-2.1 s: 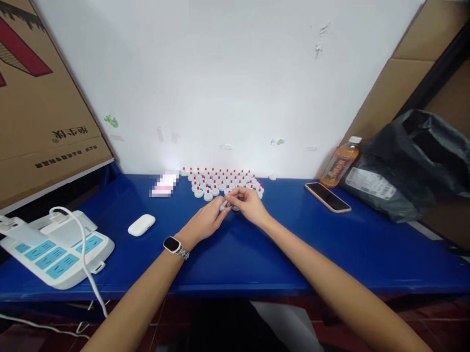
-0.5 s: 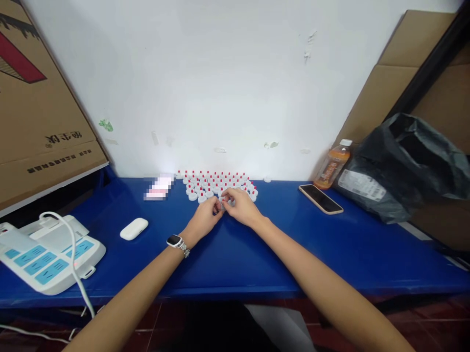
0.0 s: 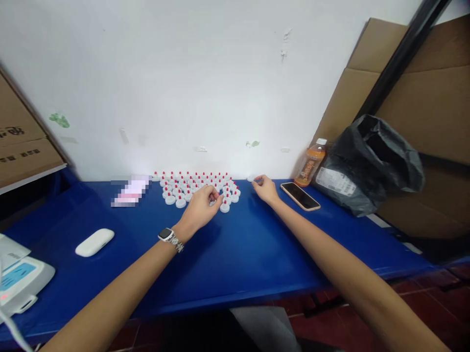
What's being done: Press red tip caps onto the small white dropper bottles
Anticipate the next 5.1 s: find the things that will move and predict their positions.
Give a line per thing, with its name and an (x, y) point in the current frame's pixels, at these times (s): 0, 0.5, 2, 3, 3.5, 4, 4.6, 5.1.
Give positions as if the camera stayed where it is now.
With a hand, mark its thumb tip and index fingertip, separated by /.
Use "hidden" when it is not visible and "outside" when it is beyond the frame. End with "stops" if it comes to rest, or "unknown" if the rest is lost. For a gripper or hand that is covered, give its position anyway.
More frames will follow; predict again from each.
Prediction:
small white dropper cap: (251, 179) (249, 174) (198, 201) (167, 197) (187, 202) (187, 204) (196, 202) (194, 202)
white dropper cap with red tip: hidden hidden hidden (208, 230) (211, 231) (224, 206) hidden hidden
left hand: (222, 196)/(217, 201) (226, 193)/(223, 197) (203, 205)/(205, 198) (169, 201)/(171, 194) (189, 209)/(193, 202) (190, 208)/(194, 200) (197, 208)/(200, 204) (193, 204)/(195, 202)
right hand: (254, 182)/(254, 180) (247, 174)/(247, 174) (236, 200)/(233, 192) (208, 197)/(206, 192) (205, 222)/(205, 213) (220, 207)/(219, 205) (217, 211)/(213, 198) (212, 203)/(210, 190)

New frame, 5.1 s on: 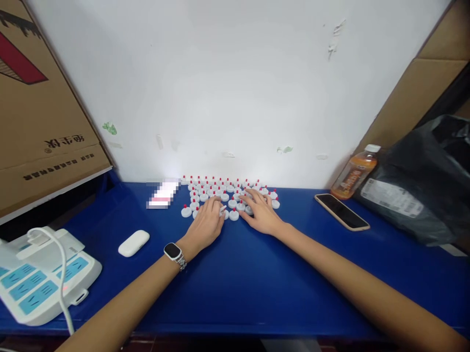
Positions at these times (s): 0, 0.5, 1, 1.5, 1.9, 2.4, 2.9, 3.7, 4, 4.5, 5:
small white dropper cap: (222, 209) (224, 213) (226, 216) (228, 220) stops
left hand: (223, 212)/(225, 210) (238, 221)/(228, 208) (233, 208)/(223, 197) (233, 222)/(234, 225) (235, 224)/(236, 209) (218, 192)/(215, 185) (211, 206)/(208, 189) (212, 204)/(213, 204) (213, 209)/(214, 211) (216, 217)/(218, 219) (229, 230)/(227, 221)
right hand: (241, 212)/(238, 197) (257, 200)/(263, 185) (242, 202)/(249, 185) (255, 216)/(258, 198) (252, 220)/(255, 201) (219, 194)/(220, 187) (236, 197)/(234, 189) (222, 200)/(221, 199) (221, 202)/(221, 202) (222, 200)/(224, 201) (243, 197)/(244, 201)

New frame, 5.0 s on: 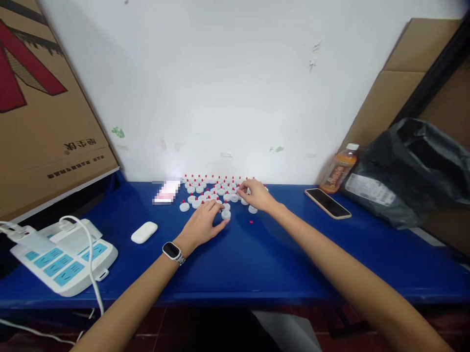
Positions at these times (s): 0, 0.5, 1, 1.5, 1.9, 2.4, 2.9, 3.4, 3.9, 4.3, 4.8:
small white dropper cap: (225, 214) (225, 216) (217, 213) (216, 208) (219, 215) (224, 219) (227, 222) (225, 220) (232, 219) (232, 214) hidden
small red tip cap: (251, 222) (244, 223) (236, 224) (229, 224) (231, 217) (229, 216) (230, 217) (228, 214) (233, 215) (233, 210) hidden
left hand: (228, 220)/(226, 212) (228, 221)/(226, 216) (221, 216)/(222, 215) (219, 212)/(218, 217) (224, 220)/(220, 221) (228, 225)/(224, 226) (231, 228)/(228, 228) (230, 224)/(230, 216) (225, 219)/(223, 205) (221, 213)/(210, 190) (219, 196)/(210, 182)
right hand: (240, 192)/(241, 195) (237, 233)/(239, 223) (226, 223)/(229, 219) (231, 226)/(230, 226) (231, 219)/(231, 220) (229, 216)/(231, 217) (229, 216)/(233, 217) (228, 211)/(233, 219) (232, 217)/(231, 215) (227, 218)/(233, 194) (221, 201)/(224, 185)

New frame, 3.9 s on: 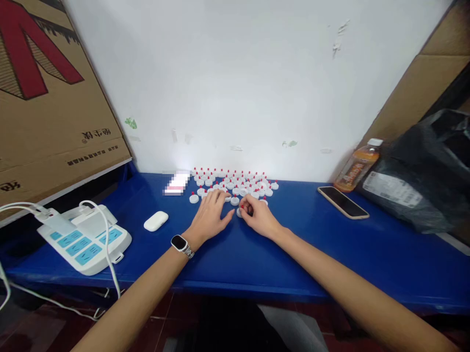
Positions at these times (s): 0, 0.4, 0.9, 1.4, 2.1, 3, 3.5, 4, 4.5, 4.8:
white dropper cap with red tip: hidden hidden hidden hidden hidden (248, 196) (241, 198) (236, 200) stops
left hand: (233, 211)/(232, 197) (229, 205)/(218, 182) (227, 188)/(218, 174) (229, 194)/(224, 184) (221, 196)/(225, 191) (227, 200)/(223, 198) (234, 212)/(223, 217) (235, 213)/(225, 215) (238, 206)/(236, 205) (240, 207)/(238, 206)
right hand: (241, 210)/(239, 208) (235, 211)/(241, 187) (229, 193)/(233, 178) (236, 203)/(241, 183) (244, 202)/(241, 196) (250, 196)/(249, 187) (241, 196)/(240, 186) (236, 201)/(236, 195) (236, 198)/(239, 203) (237, 197)/(240, 206)

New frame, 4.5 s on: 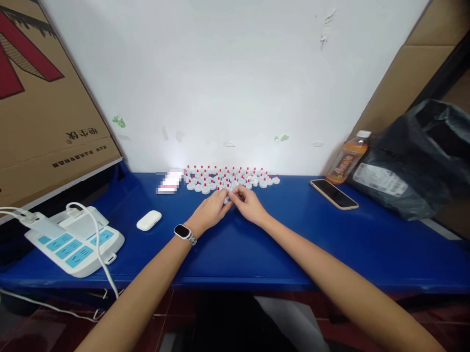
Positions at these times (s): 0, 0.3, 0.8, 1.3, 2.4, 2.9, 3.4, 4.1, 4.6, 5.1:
white dropper cap with red tip: hidden hidden hidden hidden (215, 193) (219, 204) (218, 199) (231, 189) (212, 188) (218, 194)
left hand: (232, 202)/(230, 201) (233, 204)/(232, 202) (227, 198)/(226, 196) (232, 209)/(232, 199) (216, 192)/(214, 194) (222, 201)/(221, 203) (222, 196)/(220, 198) (230, 205)/(236, 184) (216, 189)/(217, 185) (226, 196)/(224, 190)
right hand: (229, 195)/(232, 199) (230, 194)/(234, 202) (234, 198)/(236, 202) (228, 199)/(229, 199) (230, 202)/(227, 202) (230, 205)/(228, 205) (233, 197)/(232, 192) (230, 196)/(232, 201) (242, 182)/(245, 192) (227, 185)/(230, 190)

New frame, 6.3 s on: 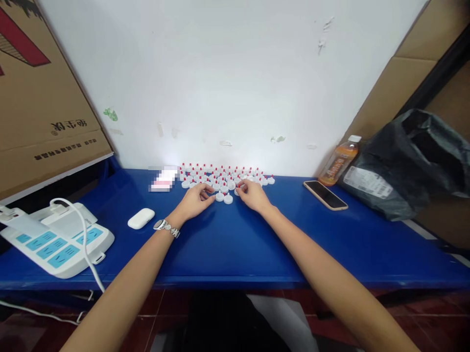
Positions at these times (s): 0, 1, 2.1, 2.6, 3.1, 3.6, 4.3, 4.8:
white dropper cap with red tip: hidden hidden hidden hidden hidden hidden (223, 185) (226, 196)
left hand: (217, 197)/(214, 193) (219, 193)/(220, 185) (217, 191)/(214, 181) (215, 190)/(213, 187) (216, 192)/(215, 190) (213, 192)/(215, 189) (223, 187)/(224, 188) (229, 199)/(231, 194)
right hand: (238, 190)/(237, 188) (239, 173)/(241, 190) (234, 186)/(234, 193) (234, 189)/(232, 194) (233, 190)/(232, 196) (236, 187)/(235, 183) (227, 190)/(228, 187) (229, 186)/(234, 194)

